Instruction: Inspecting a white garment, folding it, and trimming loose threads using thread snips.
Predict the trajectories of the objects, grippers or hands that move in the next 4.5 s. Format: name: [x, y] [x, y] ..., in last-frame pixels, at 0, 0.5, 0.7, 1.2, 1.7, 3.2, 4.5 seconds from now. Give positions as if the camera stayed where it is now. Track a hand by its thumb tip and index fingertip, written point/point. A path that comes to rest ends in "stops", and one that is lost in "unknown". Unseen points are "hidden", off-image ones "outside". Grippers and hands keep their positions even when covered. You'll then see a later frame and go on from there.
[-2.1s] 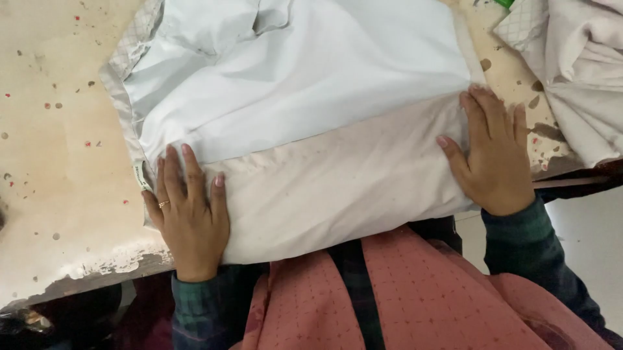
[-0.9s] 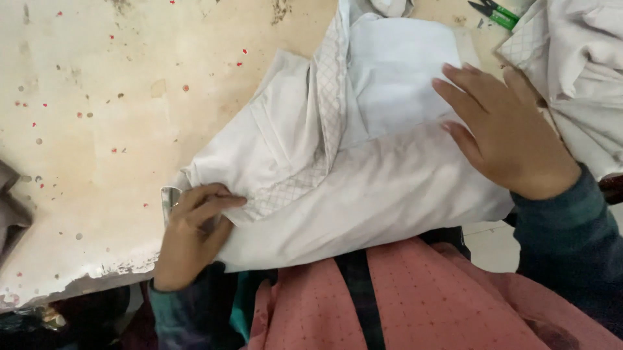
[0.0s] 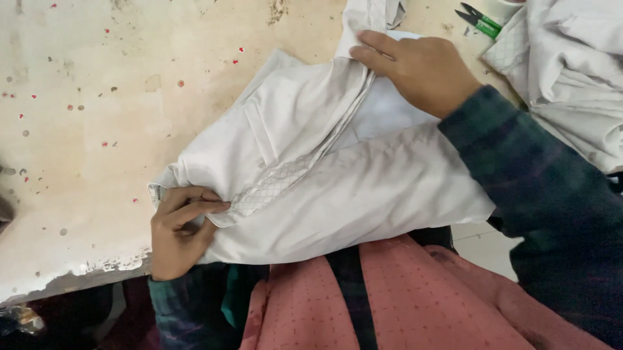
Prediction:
white short-sleeved shirt with patterned trim: [331, 165] [338, 158] [341, 160] [351, 152] [330, 127] [310, 136] [324, 135]
left hand: [215, 213]/[226, 205] [208, 233]/[224, 204] [183, 216]/[193, 169] [234, 139]/[223, 154] [151, 73]/[96, 37] [181, 200]/[178, 212] [190, 204]/[183, 219]
right hand: [394, 60]/[366, 49] [466, 182]/[459, 154] [470, 134]/[453, 119] [447, 50]/[444, 32] [425, 34]/outside [223, 202]/[201, 200] [469, 138]/[483, 130]

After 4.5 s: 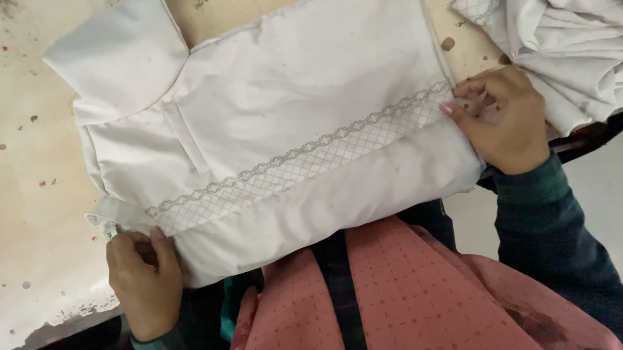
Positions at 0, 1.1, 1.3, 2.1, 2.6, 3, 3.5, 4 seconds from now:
white short-sleeved shirt with patterned trim: [282, 131] [280, 133] [275, 136] [278, 133] [281, 129] [281, 130] [282, 132] [276, 155]
left hand: [153, 232]/[148, 249] [154, 232]/[147, 249] [154, 231]/[148, 249] [152, 231]/[148, 247] [150, 233]/[146, 246] [145, 234]/[117, 236] [148, 247]/[148, 232] [297, 208]/[250, 162]
right hand: [444, 105]/[458, 95] [434, 87]/[448, 86] [441, 91]/[449, 93] [446, 84]/[455, 78] [465, 92]/[454, 95] [462, 85]/[457, 88] [466, 97]/[458, 94] [211, 169]/[169, 148]

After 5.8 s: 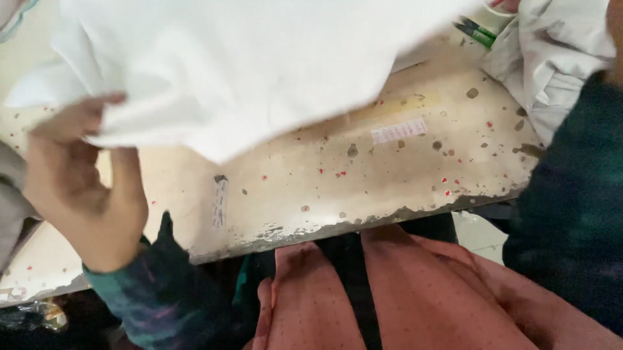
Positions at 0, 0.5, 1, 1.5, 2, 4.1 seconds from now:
white short-sleeved shirt with patterned trim: [253, 58] [315, 112] [315, 112] [315, 112] [315, 112] [301, 124]
left hand: [117, 128]/[100, 121] [340, 188]/[327, 151] [305, 215]/[280, 163] [351, 217]/[316, 164] [161, 189]/[130, 175] [262, 205]/[255, 212]
right hand: [522, 63]/[523, 51] [350, 212]/[340, 162] [455, 142]/[502, 96] [362, 184]/[359, 138] [358, 188]/[350, 144] unknown

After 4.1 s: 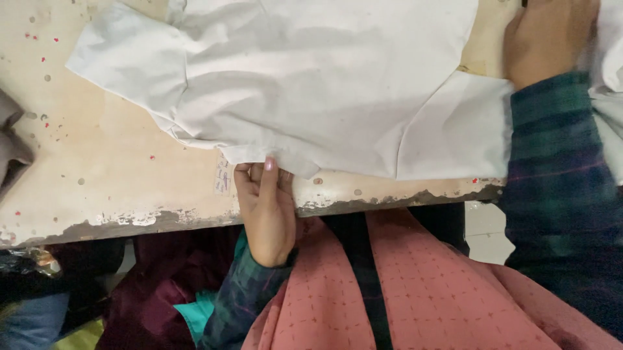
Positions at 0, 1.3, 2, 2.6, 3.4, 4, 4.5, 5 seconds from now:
white short-sleeved shirt with patterned trim: [321, 73] [347, 47] [349, 37] [347, 40] [351, 60] stops
green and black thread snips: hidden [412, 91] [439, 75] [489, 126] [405, 155] [403, 156] [402, 157] [398, 155]
left hand: [268, 162]/[259, 169] [355, 113]/[345, 68] [380, 77]/[374, 79] [370, 80]/[363, 86] [371, 117]/[358, 135] [369, 121]/[356, 137] stops

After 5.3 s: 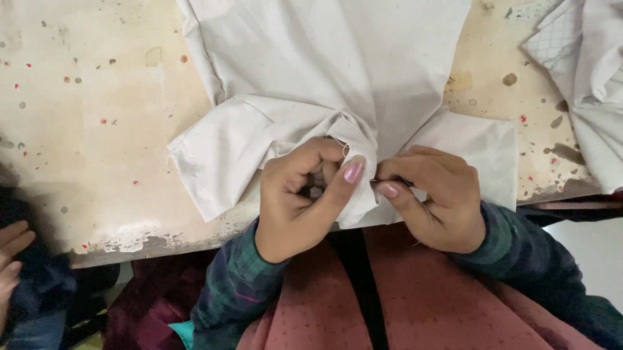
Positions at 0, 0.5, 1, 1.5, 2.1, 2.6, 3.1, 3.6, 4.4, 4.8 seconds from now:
green and black thread snips: [397, 181] [478, 161] [392, 196] [390, 195] [410, 211] [429, 201] [412, 200] [401, 196] [439, 195] [414, 193]
left hand: [357, 163]/[346, 176] [357, 163]/[344, 181] [358, 167]/[343, 183] [358, 166]/[343, 181] [357, 141]/[349, 160] [359, 166]/[346, 179] [365, 171]/[349, 186] [369, 171]/[354, 186] [370, 170]/[359, 181] [372, 167]/[361, 178]
right hand: [385, 184]/[379, 182] [452, 162]/[437, 164] [388, 198]/[381, 189] [385, 198]/[380, 188] [351, 247]/[359, 256] [407, 199]/[411, 190] [396, 200]/[399, 208] [391, 199]/[404, 207] [416, 194]/[403, 191] [398, 181]/[394, 180]

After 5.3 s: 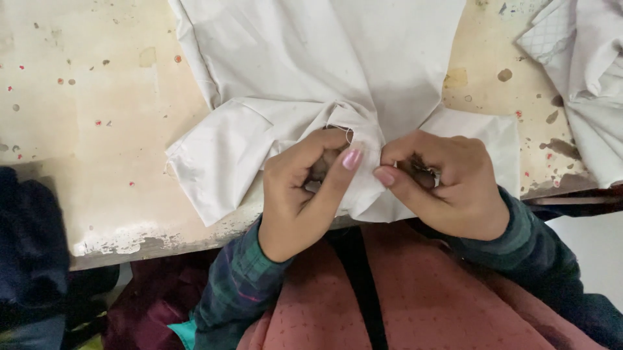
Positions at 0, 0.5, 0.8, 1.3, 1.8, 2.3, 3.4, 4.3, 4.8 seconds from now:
green and black thread snips: [422, 170] [430, 145] [425, 153] [409, 184] [418, 183] [412, 176] [393, 179] [392, 181] [421, 173]
left hand: [358, 153]/[354, 160] [360, 158]/[345, 181] [363, 154]/[351, 169] [355, 147]/[342, 164] [360, 155]/[347, 170] [360, 158]/[351, 169] [361, 154]/[350, 169] [362, 155]/[349, 174] [355, 143]/[342, 167]
right hand: [381, 168]/[389, 173] [390, 147]/[390, 151] [380, 164]/[387, 153] [372, 189]/[378, 191] [395, 178]/[386, 175] [394, 174]/[383, 174] [385, 182]/[382, 183] [384, 184]/[380, 183] [402, 180]/[392, 177]

